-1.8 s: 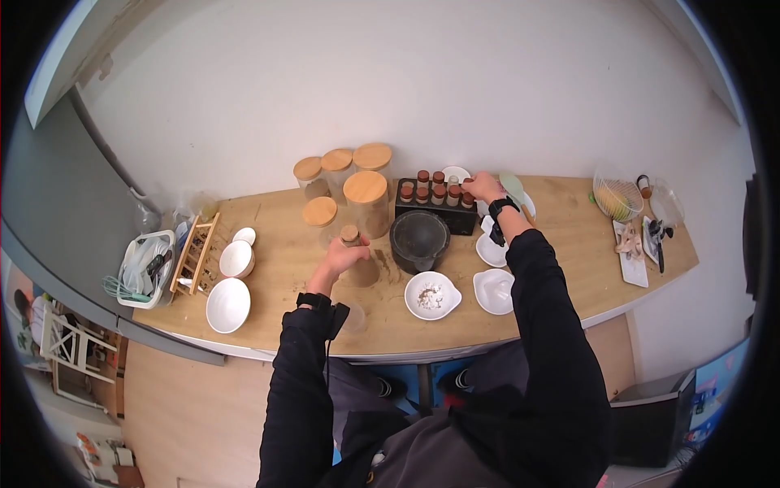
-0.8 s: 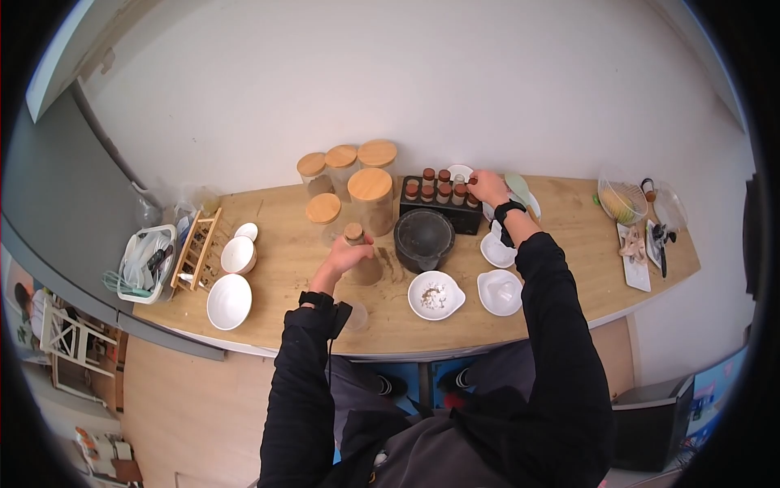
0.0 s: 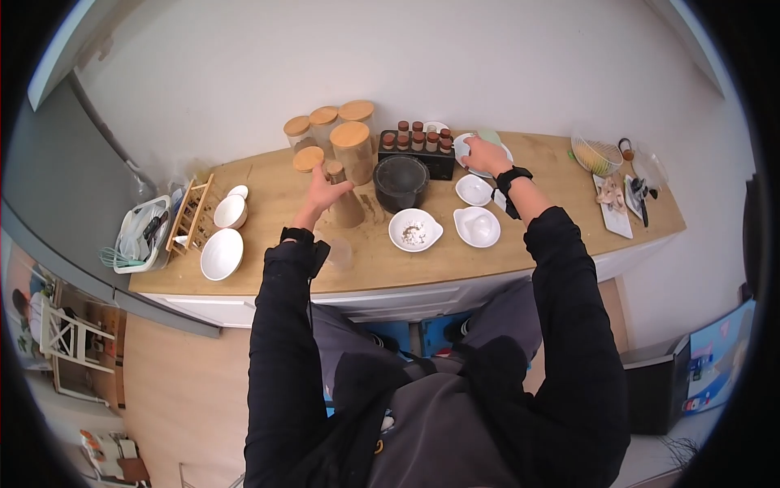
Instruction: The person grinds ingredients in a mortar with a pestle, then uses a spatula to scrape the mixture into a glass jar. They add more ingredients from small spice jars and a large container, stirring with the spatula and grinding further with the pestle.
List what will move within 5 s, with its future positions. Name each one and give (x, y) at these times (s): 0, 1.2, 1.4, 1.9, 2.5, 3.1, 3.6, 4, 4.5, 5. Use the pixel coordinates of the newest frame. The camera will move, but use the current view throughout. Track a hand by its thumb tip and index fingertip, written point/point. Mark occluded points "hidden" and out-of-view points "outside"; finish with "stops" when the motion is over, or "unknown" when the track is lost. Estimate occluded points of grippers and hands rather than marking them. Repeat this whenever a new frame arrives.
glass spice tube with red-brown cap: (445, 134) (444, 130) (443, 131) (442, 98) (385, 111) (384, 116) (383, 124) (383, 129) (386, 125) (389, 120)
left hand: (350, 185)/(325, 160) (359, 160)/(354, 163) (359, 160)/(354, 163) (358, 161)/(354, 164) (358, 161)/(355, 164) (359, 162)/(354, 165) (359, 162)/(354, 165) (359, 162)/(354, 165) (359, 161)/(354, 164) (360, 152)/(354, 156)
right hand: (464, 158)/(467, 145) (442, 136)/(442, 128) (442, 137)/(443, 129) (441, 91)/(443, 86) (387, 105)/(386, 101) (386, 107)/(385, 107) (386, 129)/(385, 121) (384, 134)/(389, 128) (380, 131)/(391, 127) (371, 135)/(372, 129)

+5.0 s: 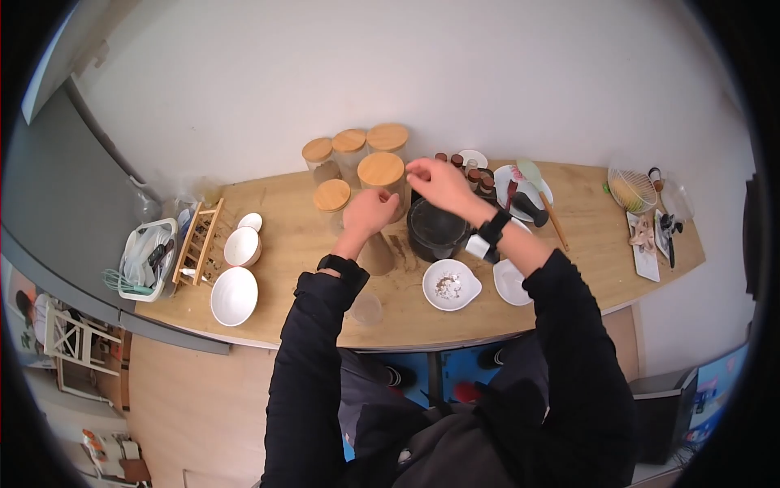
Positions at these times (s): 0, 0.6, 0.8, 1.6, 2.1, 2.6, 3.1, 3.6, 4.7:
tapered glass bottle of brown powder: (377, 250) (374, 251) (374, 251) (368, 246) (374, 239) (375, 230) (379, 232) (385, 225) (391, 220)
cork stopper: hidden (367, 218) (366, 217) (327, 230) (315, 236) (315, 227) (326, 214) (336, 199) (343, 223)
left hand: (395, 198)/(387, 200) (367, 229)/(361, 210) (371, 230)/(362, 211) (338, 238)/(328, 232) (328, 245)/(320, 237) (329, 227)/(320, 225) (343, 212)/(333, 210) (351, 195)/(339, 196) (350, 218)/(338, 213)
right hand: (410, 179)/(411, 171) (357, 243)/(374, 212) (356, 237)/(369, 222) (358, 242)/(374, 218) (360, 236)/(373, 218) (380, 209)/(372, 212) (390, 211)/(375, 215) (400, 204)/(383, 207) (411, 203)/(388, 203)

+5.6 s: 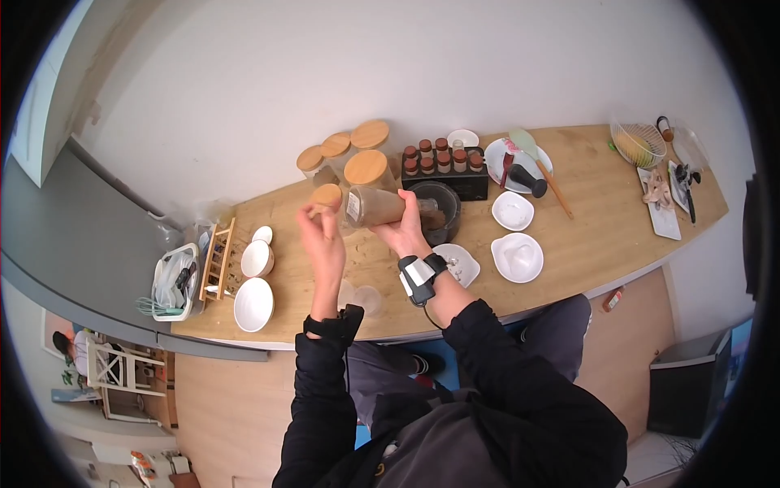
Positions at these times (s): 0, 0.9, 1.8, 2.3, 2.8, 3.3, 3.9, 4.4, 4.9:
cork stopper: (317, 211) (308, 219) (320, 168) (322, 172) (333, 170) (325, 170) (323, 168) (340, 166) (342, 161)
left hand: (331, 207)/(322, 205) (330, 217)/(319, 210) (340, 167)/(330, 157) (343, 167)/(335, 160) (348, 166)/(333, 157) (338, 170)/(322, 161) (335, 162)/(325, 156) (349, 159)/(340, 156) (346, 156)/(339, 150)

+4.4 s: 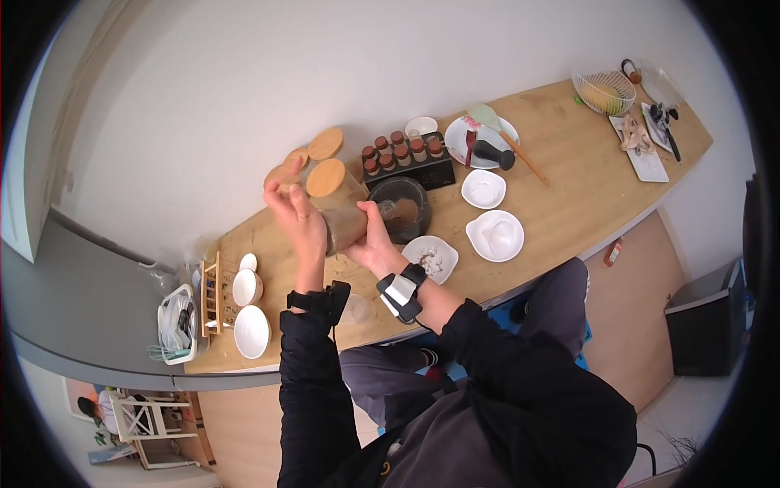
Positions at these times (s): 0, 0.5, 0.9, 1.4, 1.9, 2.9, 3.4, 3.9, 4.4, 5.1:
cork stopper: (285, 189) (286, 184) (279, 181) (302, 172) (304, 174) (275, 186) (280, 183) (296, 158) (294, 162) (282, 170)
left hand: (290, 182)/(285, 179) (287, 179)/(282, 174) (286, 178)/(285, 169) (301, 173)/(299, 165) (305, 174)/(299, 166) (283, 185)/(275, 181) (290, 181)/(282, 176) (308, 158)/(301, 152) (309, 164)/(296, 157) (304, 167)/(295, 163)

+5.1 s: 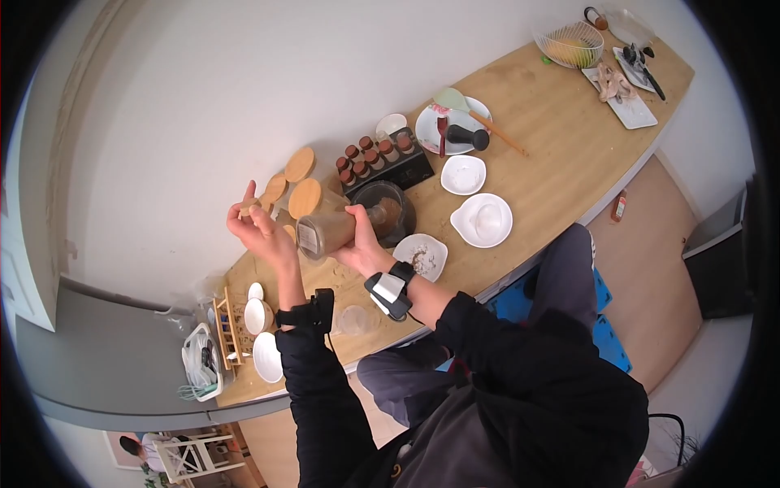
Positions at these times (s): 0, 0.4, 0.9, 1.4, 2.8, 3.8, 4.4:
tapered glass bottle of brown powder: (333, 231) (331, 233) (332, 247) (340, 254) (330, 266) (322, 267) (319, 266)
cork stopper: (249, 206) (270, 201) (271, 211) (287, 223) (290, 257) stops
left hand: (268, 199)/(260, 196) (271, 200)/(262, 197) (277, 213)/(269, 208) (305, 223)/(294, 204) (298, 269)/(290, 249) (291, 255)/(287, 241) (292, 252)/(289, 238)
right hand: (344, 207)/(326, 214) (339, 207)/(322, 215) (327, 228)/(324, 232) (322, 256)/(322, 233) (316, 275)/(315, 242) (315, 275)/(310, 246) (463, 131)/(464, 110)

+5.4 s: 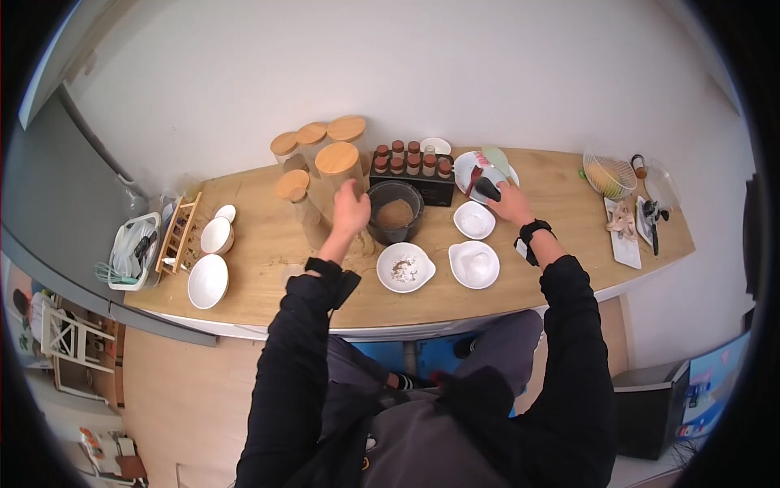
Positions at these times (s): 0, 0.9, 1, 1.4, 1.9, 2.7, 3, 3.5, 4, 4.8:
black stone pestle: (490, 190) (408, 191) (394, 198) stops
left hand: (360, 191)/(355, 180) (363, 189)/(364, 194) stops
right hand: (489, 199)/(499, 185) (411, 179)/(409, 174) (397, 188)/(395, 183) (392, 198)/(390, 194) (388, 193)/(388, 193) (386, 192)/(389, 190) (386, 198)/(390, 196) (387, 195)/(390, 194) (391, 193)/(392, 192) (388, 185)/(389, 183)

